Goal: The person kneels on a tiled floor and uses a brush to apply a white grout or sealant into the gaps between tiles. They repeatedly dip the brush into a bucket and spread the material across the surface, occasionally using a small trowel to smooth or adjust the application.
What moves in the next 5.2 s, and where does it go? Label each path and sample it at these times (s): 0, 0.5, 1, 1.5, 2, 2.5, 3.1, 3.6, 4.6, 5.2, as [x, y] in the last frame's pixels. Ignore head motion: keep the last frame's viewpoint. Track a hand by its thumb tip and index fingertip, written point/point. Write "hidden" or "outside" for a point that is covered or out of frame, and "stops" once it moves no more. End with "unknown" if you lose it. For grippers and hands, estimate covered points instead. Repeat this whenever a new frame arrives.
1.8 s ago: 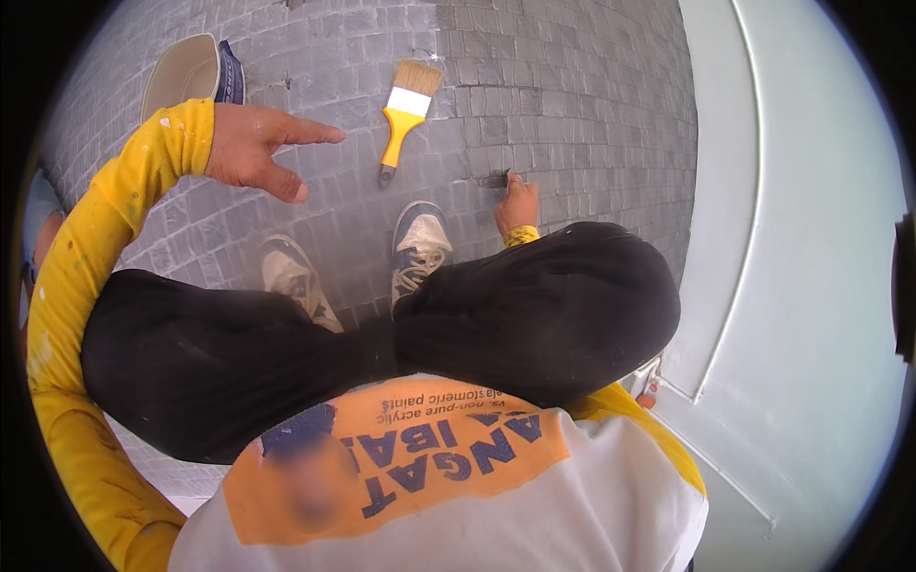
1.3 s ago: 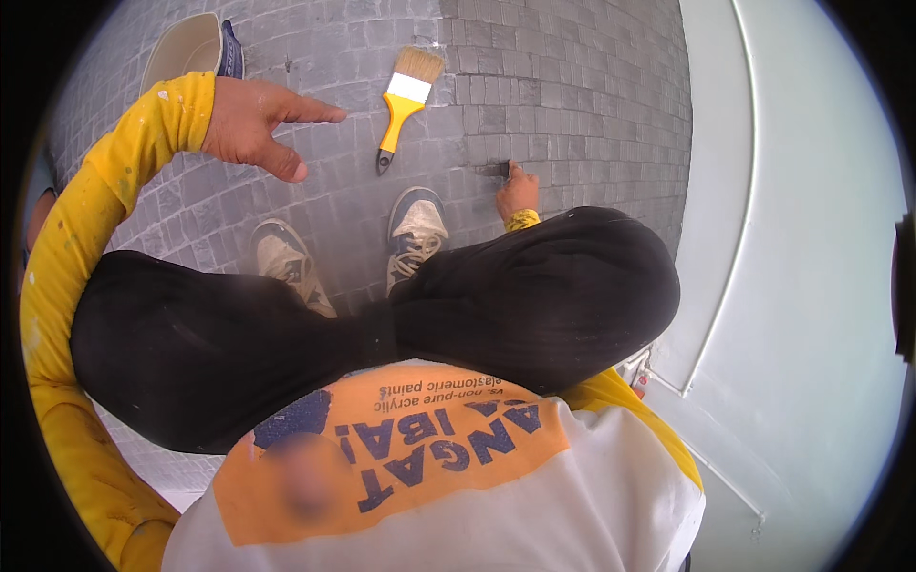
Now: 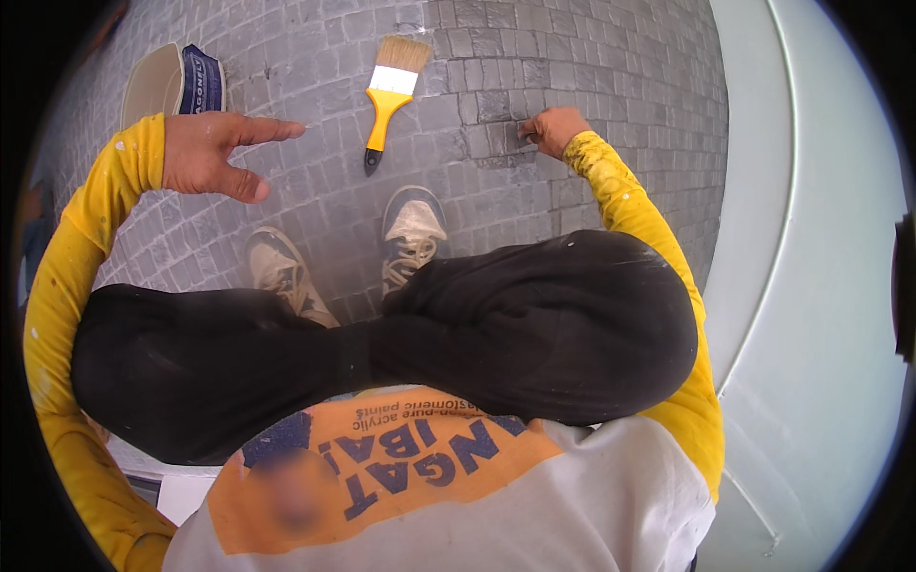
yellow-handled paintbrush: [388, 97] [388, 97] [388, 97] [388, 97] [388, 97] [389, 101] outside [487, 0] [454, 12] outside
flat metal scraper: [525, 133] [524, 132] [523, 134] [484, 163] [363, 79] [333, 133] [290, 161] [312, 155] [316, 117] [312, 125]
left hand: [262, 199]/[296, 129] [261, 201]/[294, 128] [265, 198]/[297, 126] [259, 193]/[285, 129] [277, 96]/[277, 128] [307, 148]/[315, 153] [263, 167]/[268, 172] [285, 153]/[284, 160] [289, 133]/[295, 135] [286, 140]/[287, 145]
right hand: [535, 140]/[523, 134] [538, 141]/[523, 134] [535, 146]/[522, 139] [502, 161]/[500, 146] [384, 90]/[370, 97] [370, 164]/[356, 140] outside outside outside outside

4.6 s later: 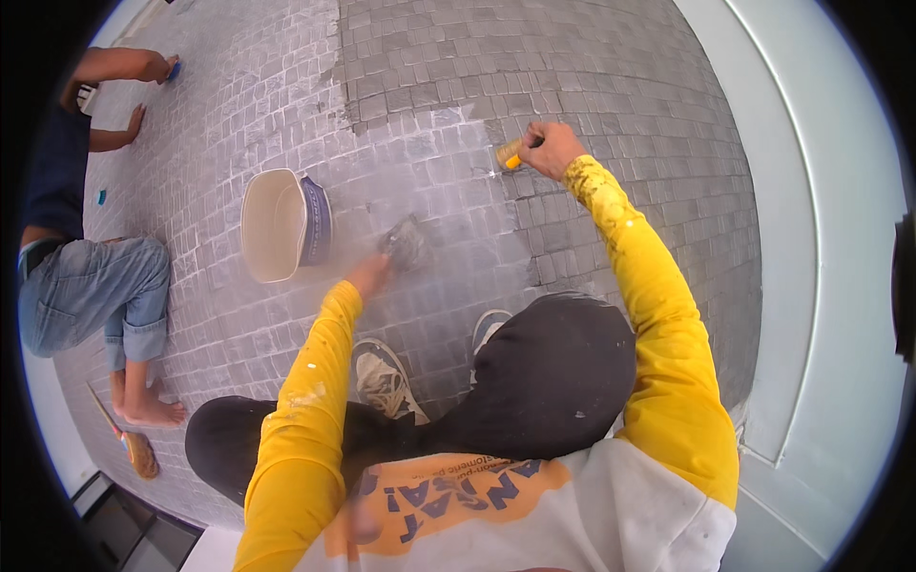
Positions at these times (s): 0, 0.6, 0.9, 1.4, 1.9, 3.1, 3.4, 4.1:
yellow-handled paintbrush: [515, 157] [508, 64] [561, 216] [559, 180] [592, 160] [552, 127] [558, 120] [573, 116]
flat metal scraper: [406, 245] [401, 249] [403, 223] [418, 203] [407, 219] [397, 236] [404, 231] [388, 227]
left hand: [384, 257]/[388, 259] [379, 261]/[379, 265] [385, 233]/[389, 237] [398, 213]/[401, 217] [385, 226]/[387, 234] [376, 244]/[377, 247] [383, 237]/[381, 242] [367, 236]/[368, 239]
right hand: [526, 148]/[533, 144] [520, 60]/[528, 56] [579, 217]/[585, 212] [574, 196]/[581, 190] [605, 137]/[609, 139] [565, 139]/[572, 132] [579, 125]/[581, 122] [586, 107]/[590, 110]

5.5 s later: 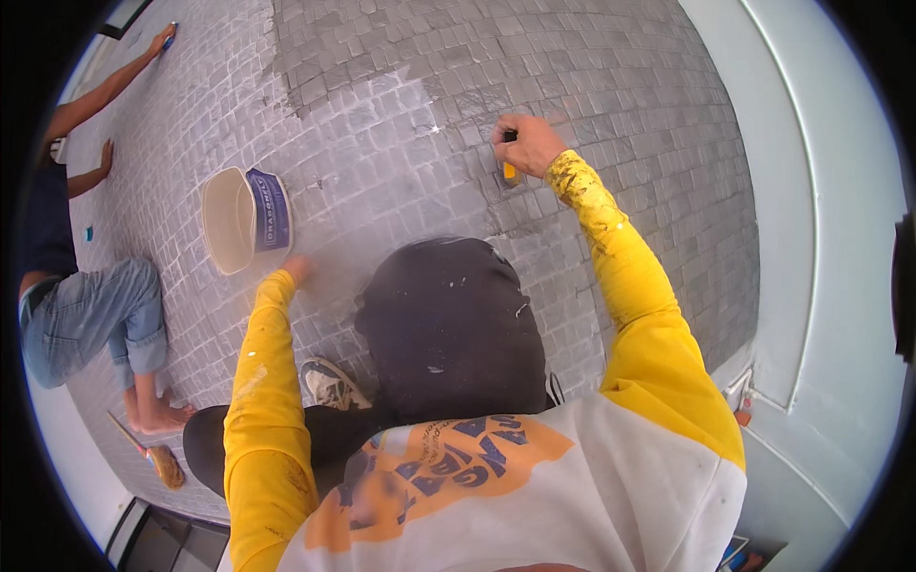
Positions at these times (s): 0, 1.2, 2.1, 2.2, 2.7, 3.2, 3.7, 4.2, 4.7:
yellow-handled paintbrush: [510, 166] [233, 228] [408, 97] [423, 114] [411, 86] [419, 159] [363, 86] [435, 151] [420, 111]
left hand: [314, 267]/[311, 271] [330, 245]/[333, 241] [312, 264]/[306, 254] [317, 269]/[304, 253] [391, 289]/[351, 226] [389, 293]/[353, 230] unknown
right hand: [504, 148]/[503, 140] [226, 225]/[234, 207] [431, 96]/[439, 79] [439, 128]/[444, 105] [430, 100]/[428, 80] [434, 160]/[432, 151] [373, 74]/[371, 68] [459, 146]/[457, 137] [430, 97]/[434, 92]

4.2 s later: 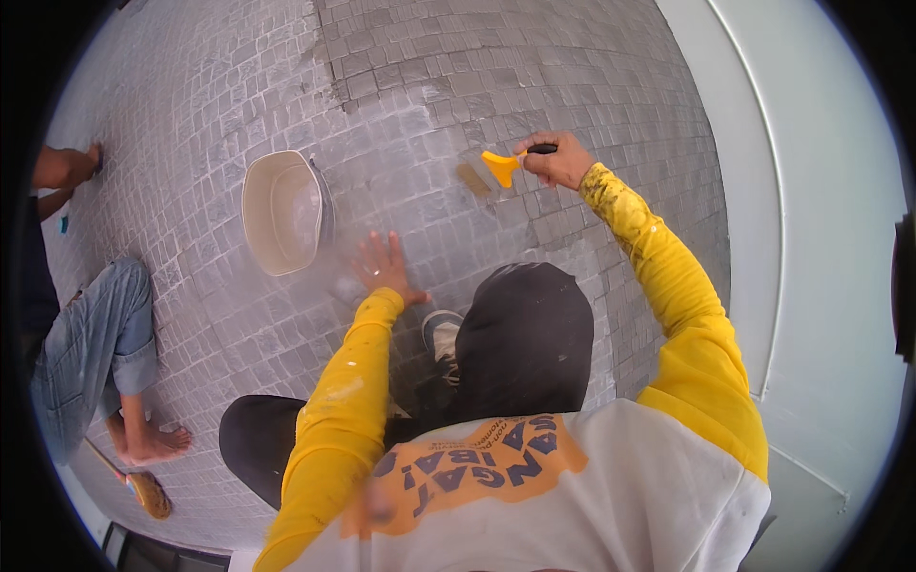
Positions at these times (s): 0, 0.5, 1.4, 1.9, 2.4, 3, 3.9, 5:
yellow-handled paintbrush: [499, 167] [485, 126] [479, 210] [491, 250] [511, 214] [578, 223] [548, 208] [534, 175]
flat metal scraper: [352, 279] [352, 279] [350, 279] hidden hidden hidden hidden [397, 288]
left hand: [428, 299]/[389, 233] [394, 264]/[377, 226] [336, 283]/[311, 264] [332, 286]/[305, 264] [326, 290]/[301, 269] [325, 288]/[303, 269] [321, 284]/[304, 268] [364, 264]/[360, 260]
right hand: [526, 166]/[519, 157] [500, 115]/[498, 110] [502, 219]/[497, 205] [510, 260]/[503, 245] [538, 228]/[521, 211] [593, 240]/[583, 225] [548, 201]/[545, 191] [550, 159]/[548, 157]

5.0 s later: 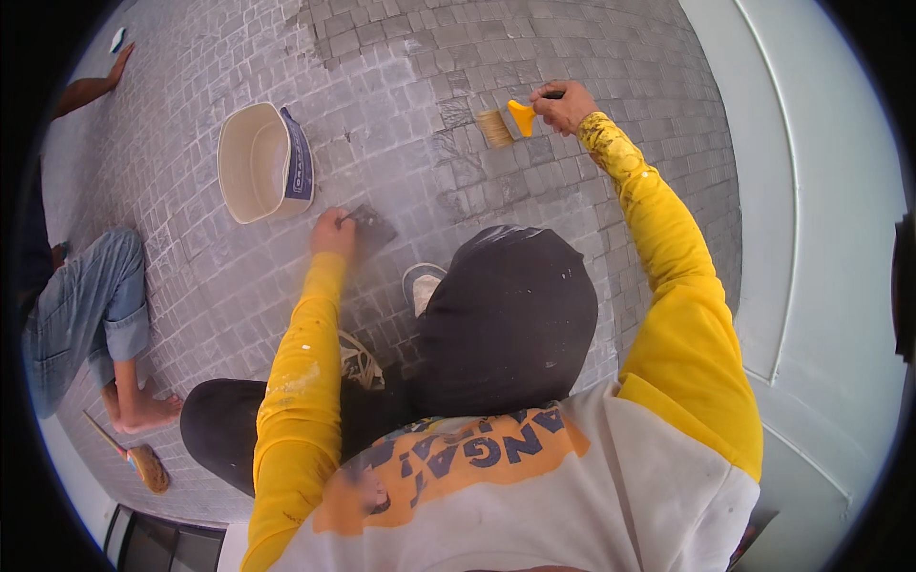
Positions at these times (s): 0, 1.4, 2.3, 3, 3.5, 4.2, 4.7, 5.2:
yellow-handled paintbrush: [520, 119] [544, 121] [466, 116] [409, 11] [420, 13] [486, 51] [560, 102] [565, 46]
flat metal scraper: [366, 232] [368, 234] [372, 235] [383, 225] [388, 223] [379, 223] [370, 232] [372, 233]
left hand: [347, 219]/[344, 215] [349, 223]/[345, 223] [360, 226]/[350, 219] [379, 229]/[360, 210] [384, 226]/[365, 208] [376, 229]/[355, 209] [365, 229]/[349, 217] [361, 228]/[347, 218]
right hand: [535, 101]/[535, 101] [556, 110]/[555, 101] [492, 110]/[483, 101] [424, 2]/[425, 2] [444, 8]/[443, 2] [491, 59]/[496, 50] [554, 114]/[561, 108] [565, 39]/[568, 38]

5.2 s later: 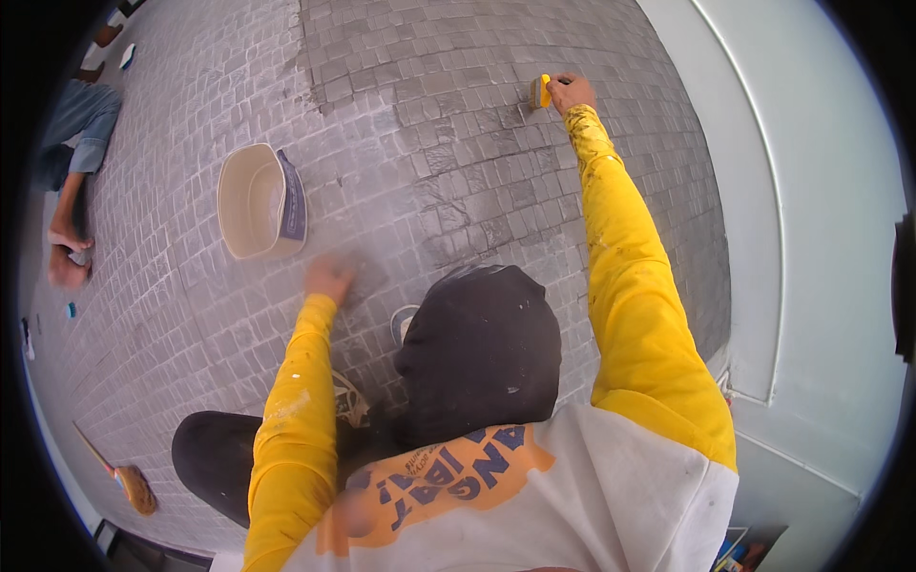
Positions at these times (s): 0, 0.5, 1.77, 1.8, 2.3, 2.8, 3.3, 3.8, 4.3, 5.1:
yellow-handled paintbrush: [544, 90] [537, 90] [522, 57] [530, 54] [428, 92] [477, 259] [467, 283] stops
flat metal scraper: [362, 276] [359, 276] [357, 278] [356, 279] [361, 278] [358, 256] [441, 215] [489, 161] [463, 160] [481, 131]
left hand: [352, 270]/[339, 261] [353, 271]/[340, 261] [351, 272]/[339, 262] [351, 272]/[339, 262] [353, 272]/[342, 265] [337, 246]/[336, 244] [433, 234]/[433, 237] [385, 252]/[346, 213] [398, 272]/[348, 213] unknown
right hand: [544, 83]/[547, 82] [552, 90]/[552, 92] [542, 63]/[538, 64] [541, 59]/[538, 60] [445, 90]/[445, 85] [502, 330]/[499, 306] [448, 204]/[448, 211] [490, 168]/[491, 156] [481, 173]/[466, 153] [476, 130]/[474, 118]

